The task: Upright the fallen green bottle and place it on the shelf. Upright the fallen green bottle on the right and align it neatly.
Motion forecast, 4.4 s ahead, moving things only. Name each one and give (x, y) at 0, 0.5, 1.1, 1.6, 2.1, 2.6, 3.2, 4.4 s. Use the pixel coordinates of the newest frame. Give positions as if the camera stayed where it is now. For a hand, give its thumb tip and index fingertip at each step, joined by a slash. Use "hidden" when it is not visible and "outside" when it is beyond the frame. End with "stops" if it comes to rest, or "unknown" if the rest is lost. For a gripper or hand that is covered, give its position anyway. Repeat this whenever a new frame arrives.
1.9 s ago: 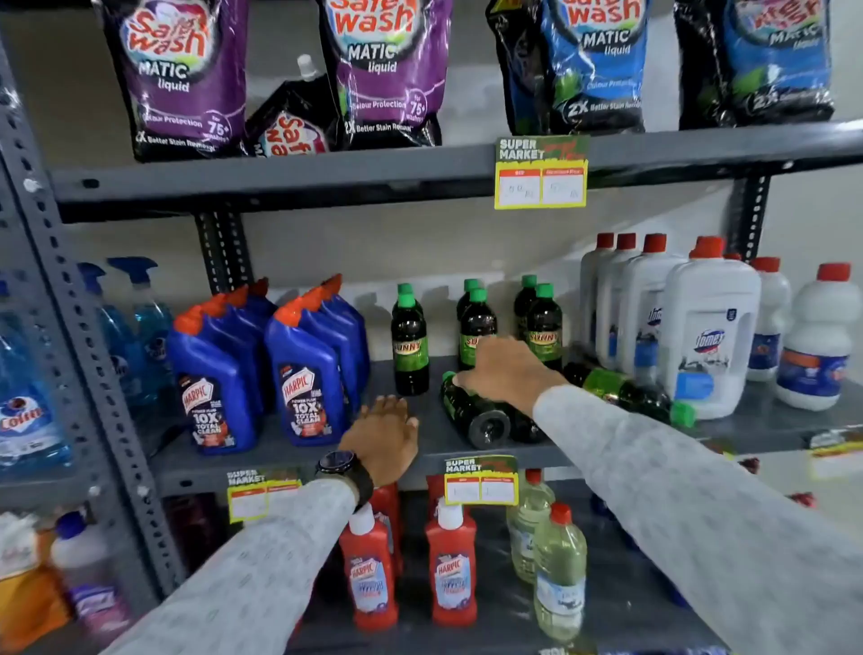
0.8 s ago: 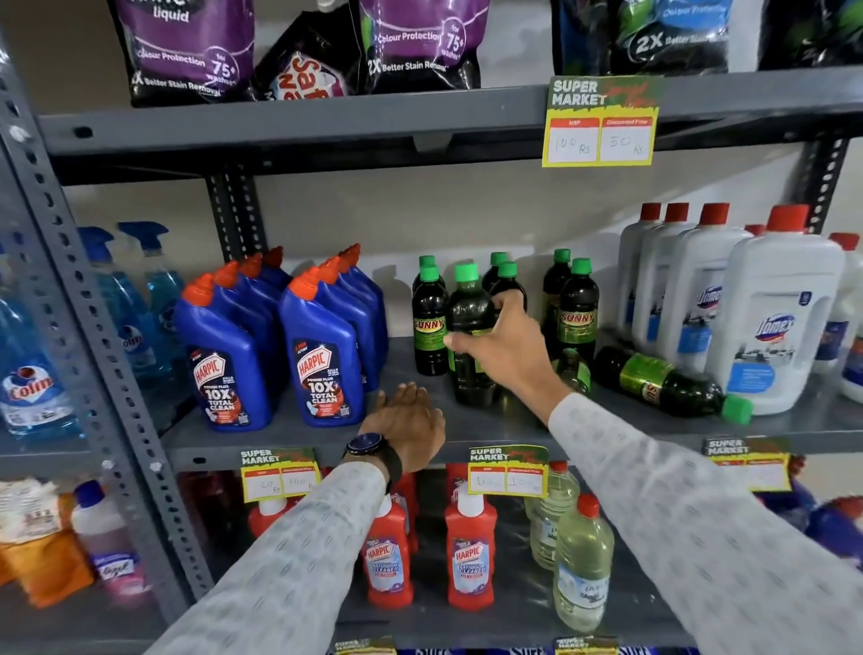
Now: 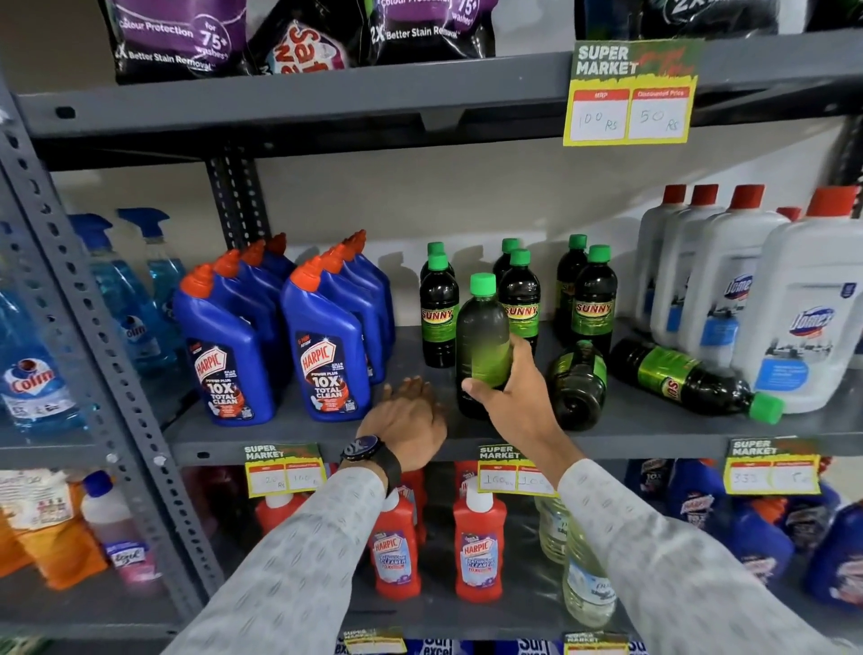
dark Sunny bottle with green cap: (578, 385) (578, 385) (578, 385) (578, 385) (578, 385) (589, 378) (578, 353) (570, 350)
right hand: (464, 384)/(496, 336) (467, 379)/(491, 336) (459, 385)/(495, 335) (451, 385)/(498, 342) (555, 339)/(597, 354) (563, 349)/(581, 355) (549, 367)/(593, 331) (542, 380)/(580, 336)

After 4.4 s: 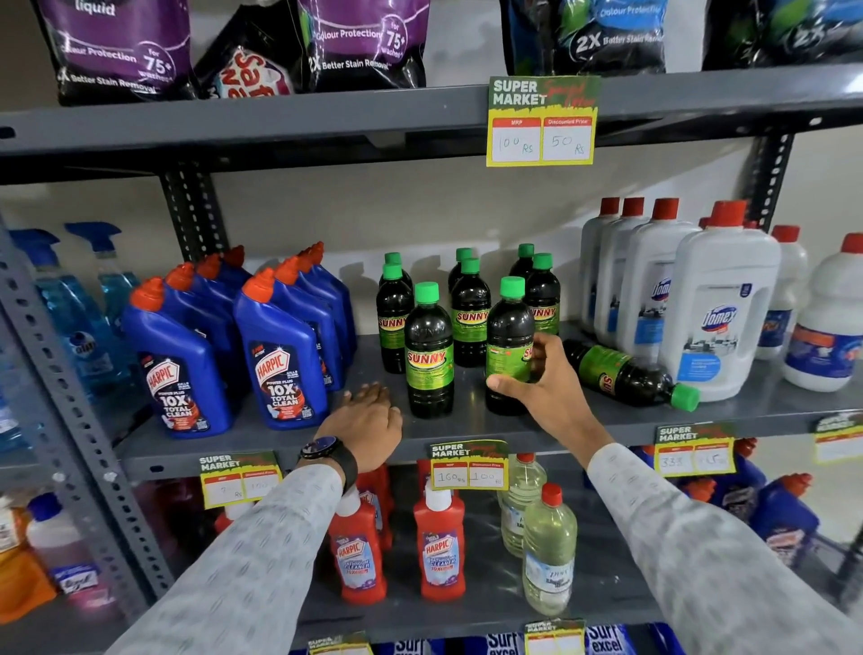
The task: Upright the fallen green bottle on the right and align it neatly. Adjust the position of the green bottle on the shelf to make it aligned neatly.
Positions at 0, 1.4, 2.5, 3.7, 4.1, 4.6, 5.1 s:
dark Sunny bottle with green cap: (623, 375) (619, 378) (595, 332) (575, 342) (578, 343) stops
right hand: (489, 381)/(523, 338) (670, 369)/(698, 360) (600, 276)/(593, 269) (562, 381)/(586, 332) (556, 380)/(588, 340) (557, 378)/(592, 342) (555, 383)/(602, 350)

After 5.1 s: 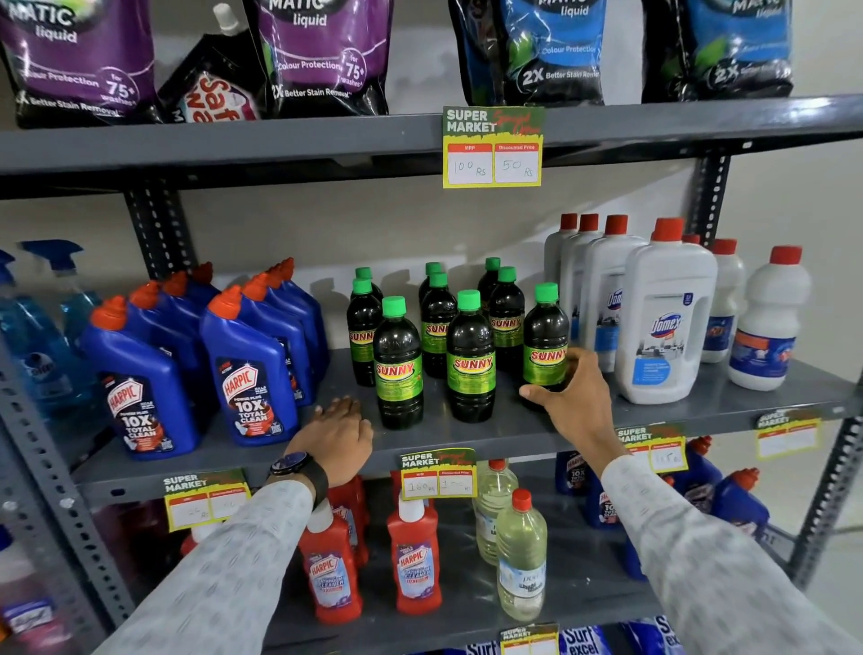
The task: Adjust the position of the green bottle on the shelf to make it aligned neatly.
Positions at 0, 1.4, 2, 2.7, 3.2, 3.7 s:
dark Sunny bottle with green cap: (398, 369) (367, 371) stops
dark Sunny bottle with green cap: (471, 361) (445, 364) stops
left hand: (362, 420)/(354, 400) (381, 415)/(363, 370) (367, 416)/(349, 376) (356, 430)/(342, 413) stops
right hand: (519, 390)/(561, 358) (444, 411)/(460, 372) (450, 410)/(465, 372) (540, 388)/(579, 351) (522, 398)/(550, 365) (519, 400)/(549, 364)

